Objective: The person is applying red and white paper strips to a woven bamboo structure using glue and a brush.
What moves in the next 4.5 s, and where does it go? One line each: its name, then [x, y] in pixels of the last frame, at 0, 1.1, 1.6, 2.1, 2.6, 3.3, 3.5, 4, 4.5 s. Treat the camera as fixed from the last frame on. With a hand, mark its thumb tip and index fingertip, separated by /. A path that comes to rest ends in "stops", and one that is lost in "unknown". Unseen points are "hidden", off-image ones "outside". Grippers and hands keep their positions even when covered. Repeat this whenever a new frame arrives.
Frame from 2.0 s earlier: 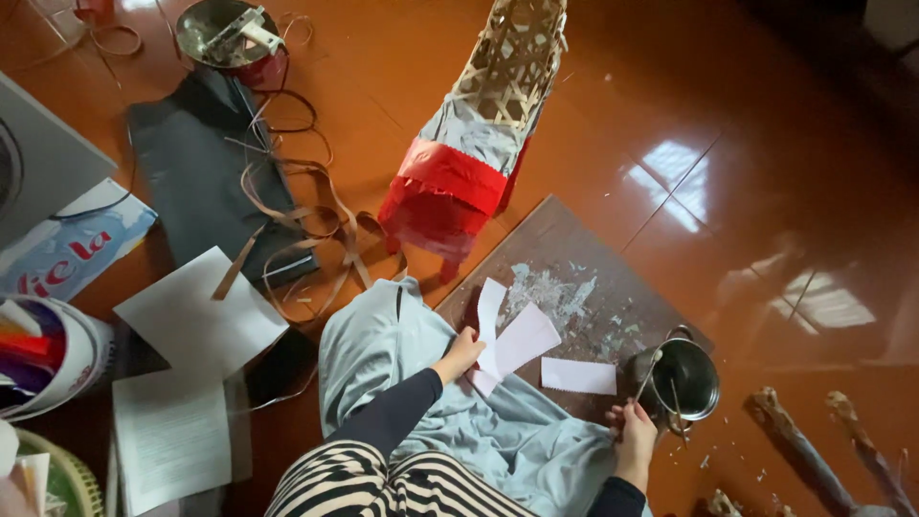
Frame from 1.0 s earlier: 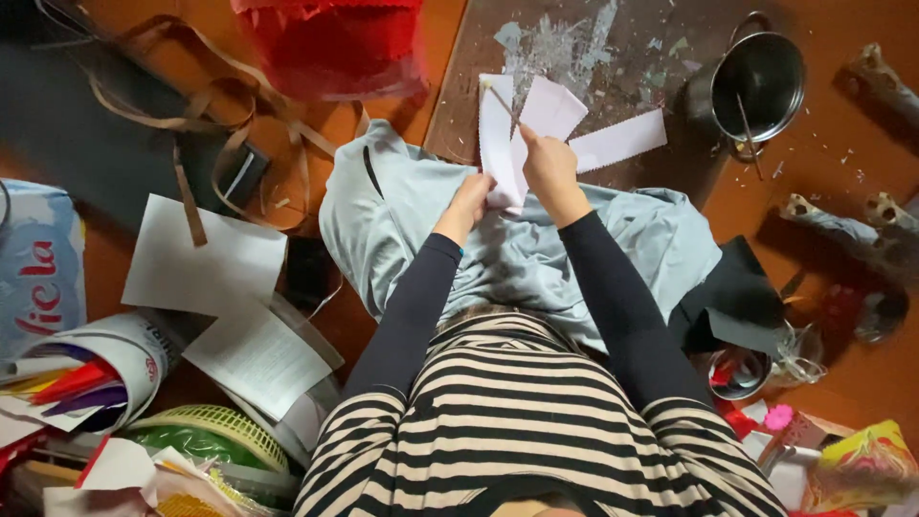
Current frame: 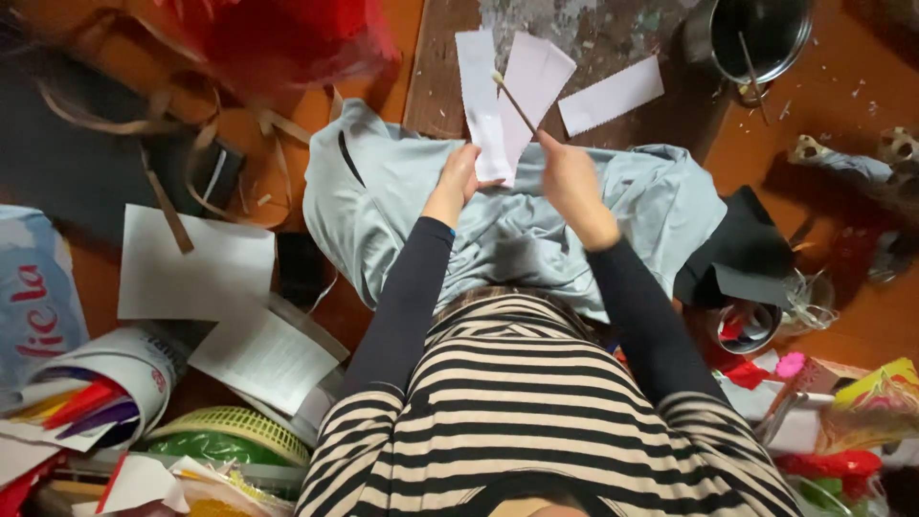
woven bamboo frame partly covered in red paper: [258, 32] [258, 32] [258, 32] [258, 32] [258, 32] [258, 32] [258, 32] [258, 32] outside
thin wooden glue brush: [517, 106] [720, 55] stops
red paper strip with white back: [481, 103] [473, 116] [471, 156] [337, 13] outside outside outside outside outside
left hand: [478, 147]/[488, 142] [480, 122]/[499, 120] [476, 151]/[457, 103] [189, 92]/[197, 62] outside outside outside outside outside
right hand: [552, 160]/[539, 136] [587, 116]/[583, 103] [490, 154]/[484, 149] outside outside outside outside outside outside

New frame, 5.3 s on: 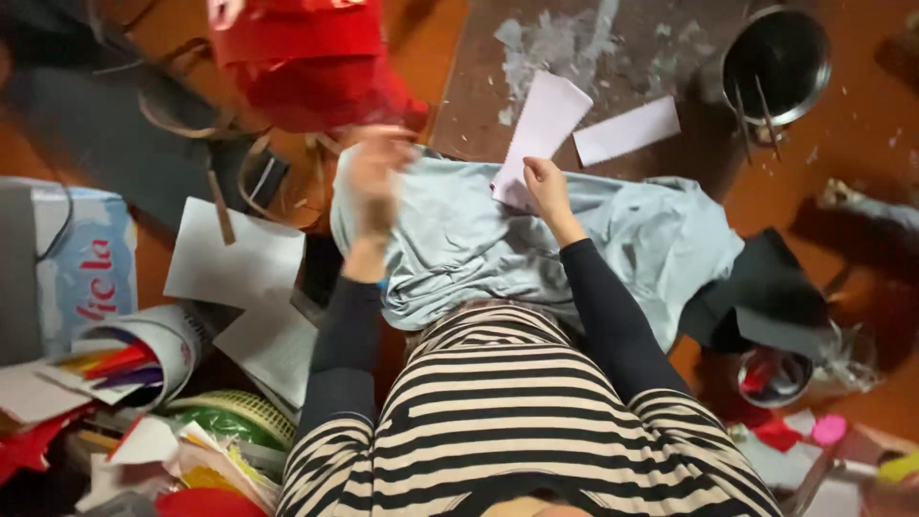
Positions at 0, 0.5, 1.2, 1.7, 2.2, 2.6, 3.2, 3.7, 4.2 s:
thin wooden glue brush: [742, 118] [764, 111] [752, 79] [787, 50] [626, 118] [609, 122] [585, 204] [593, 229] [584, 118]
red paper strip with white back: hidden [573, 151] [561, 141] [560, 123] [567, 131] [568, 141] [579, 131] [577, 134] [569, 145]
left hand: [387, 144]/[403, 137] [540, 196]/[530, 168] [536, 169]/[530, 161] [542, 148]/[534, 143] [544, 160]/[546, 148] [547, 176]/[545, 164] [555, 167]/[567, 165] [555, 154]/[572, 156] [548, 170]/[563, 169]
right hand: [528, 164]/[527, 155] [759, 124]/[773, 125] [720, 141]/[725, 126] [761, 121]/[744, 121] [632, 182]/[626, 173] [629, 158]/[624, 145] [625, 244]/[615, 228] [633, 271]/[621, 255] [608, 160]/[599, 133]

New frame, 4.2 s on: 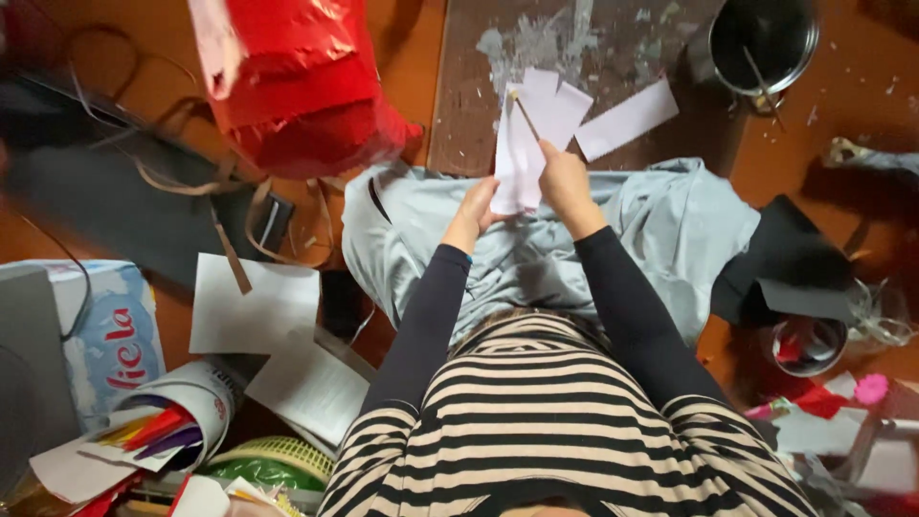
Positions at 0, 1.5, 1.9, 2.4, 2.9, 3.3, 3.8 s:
thin wooden glue brush: [528, 122] [718, 83] stops
red paper strip with white back: [515, 151] [503, 165] [494, 180] [443, 192] outside outside outside
left hand: [499, 178]/[513, 175] [494, 167]/[511, 165] [497, 199]/[488, 160] [357, 233]/[350, 218] outside outside outside
right hand: [552, 164]/[540, 139] [518, 215]/[511, 208] [520, 203]/[513, 198] [545, 116]/[538, 111] outside outside outside

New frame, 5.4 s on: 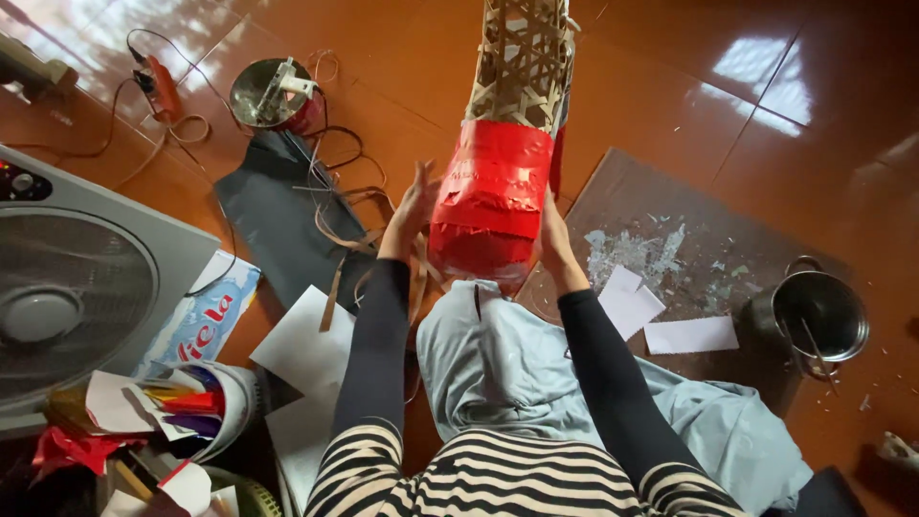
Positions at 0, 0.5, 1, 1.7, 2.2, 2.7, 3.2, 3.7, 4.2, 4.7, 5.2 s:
thin wooden glue brush: [790, 345] [790, 345] [790, 345] [790, 345] [790, 345] [790, 345] [790, 345] [814, 341] [781, 339] [743, 362] [632, 324]
red paper strip with white back: [505, 142] [499, 152] [494, 139] [489, 165] [488, 127] stops
red paper strip with white back: hidden hidden hidden hidden hidden hidden [587, 308] [577, 294] [564, 294] [582, 299] [592, 308]
left hand: [417, 163]/[441, 161] [454, 281]/[450, 271] [467, 287]/[462, 289] [463, 286]/[466, 271] [424, 277]/[417, 270] [579, 322]/[581, 320] [586, 335]/[587, 331] [575, 325]/[573, 321] [569, 308]/[564, 319] [569, 326]/[570, 317] [587, 333]/[581, 321]
right hand: [557, 188]/[536, 170] [493, 298]/[490, 280] [501, 296]/[502, 304] [505, 302]/[498, 299] [586, 349]/[587, 346] [606, 345]/[615, 336] [587, 351]/[605, 330] [805, 362]/[819, 356] [770, 368]/[775, 359] [742, 371]/[732, 374] [655, 357]/[649, 344]

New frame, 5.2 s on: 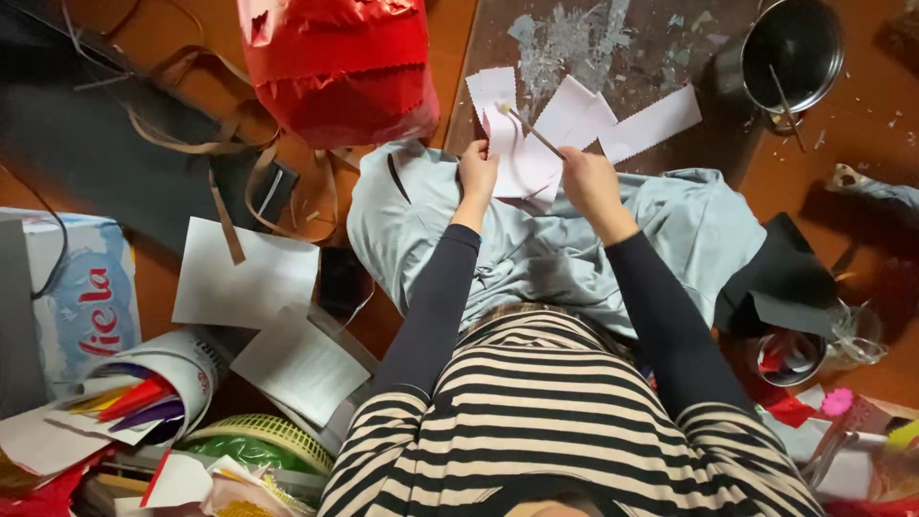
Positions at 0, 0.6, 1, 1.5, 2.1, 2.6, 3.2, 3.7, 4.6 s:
thin wooden glue brush: [533, 132] [511, 133] [503, 143] [526, 136] [485, 131] [739, 81] stops
red paper strip with white back: [497, 122] [500, 132] [491, 120] [467, 92] [484, 15] [468, 29] [492, 101] [453, 34] outside
left hand: [498, 152]/[489, 141] [498, 143]/[502, 147] [488, 126]/[498, 138] [470, 100]/[489, 110] [446, 20]/[475, 4] [436, 8]/outside [465, 71]/[474, 64] [382, 38]/[389, 0] outside
right hand: [567, 159]/[558, 147] [547, 167]/[542, 159] [542, 171]/[534, 159] [565, 178]/[561, 156] [545, 188]/[538, 164] [659, 118]/[668, 99] [514, 111]/[516, 91] [471, 96]/[458, 67] outside

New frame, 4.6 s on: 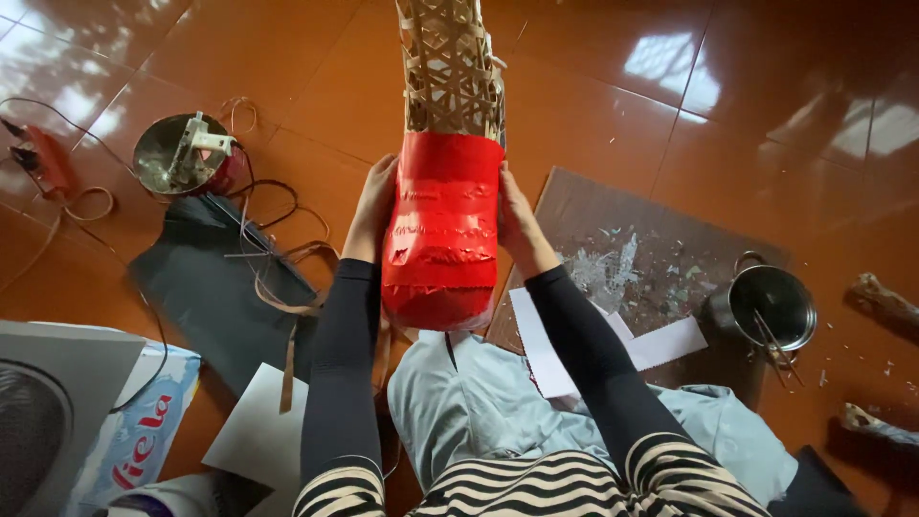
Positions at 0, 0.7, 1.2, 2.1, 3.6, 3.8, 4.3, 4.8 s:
thin wooden glue brush: [770, 352] [770, 352] [770, 352] [777, 306] [722, 322] [723, 317] [697, 302] [660, 301]
red paper strip with white back: [451, 154] [451, 144] hidden hidden [428, 153] stops
red paper strip with white back: [534, 337] [534, 337] [534, 337] [537, 306] [531, 321] stops
left hand: [401, 151]/[414, 156] [369, 147]/[410, 131] [366, 293]/[380, 296] [528, 339]/[513, 309] [535, 345]/[523, 325] [536, 347]/[525, 326] [531, 340]/[529, 327] [533, 334]/[535, 328]
right hand: [503, 163]/[470, 158] [503, 160]/[488, 132] [566, 317]/[561, 308] [754, 348]/[762, 329] [731, 348]/[725, 343] [734, 342]/[727, 333] [701, 337]/[711, 327] [677, 330]/[680, 321]

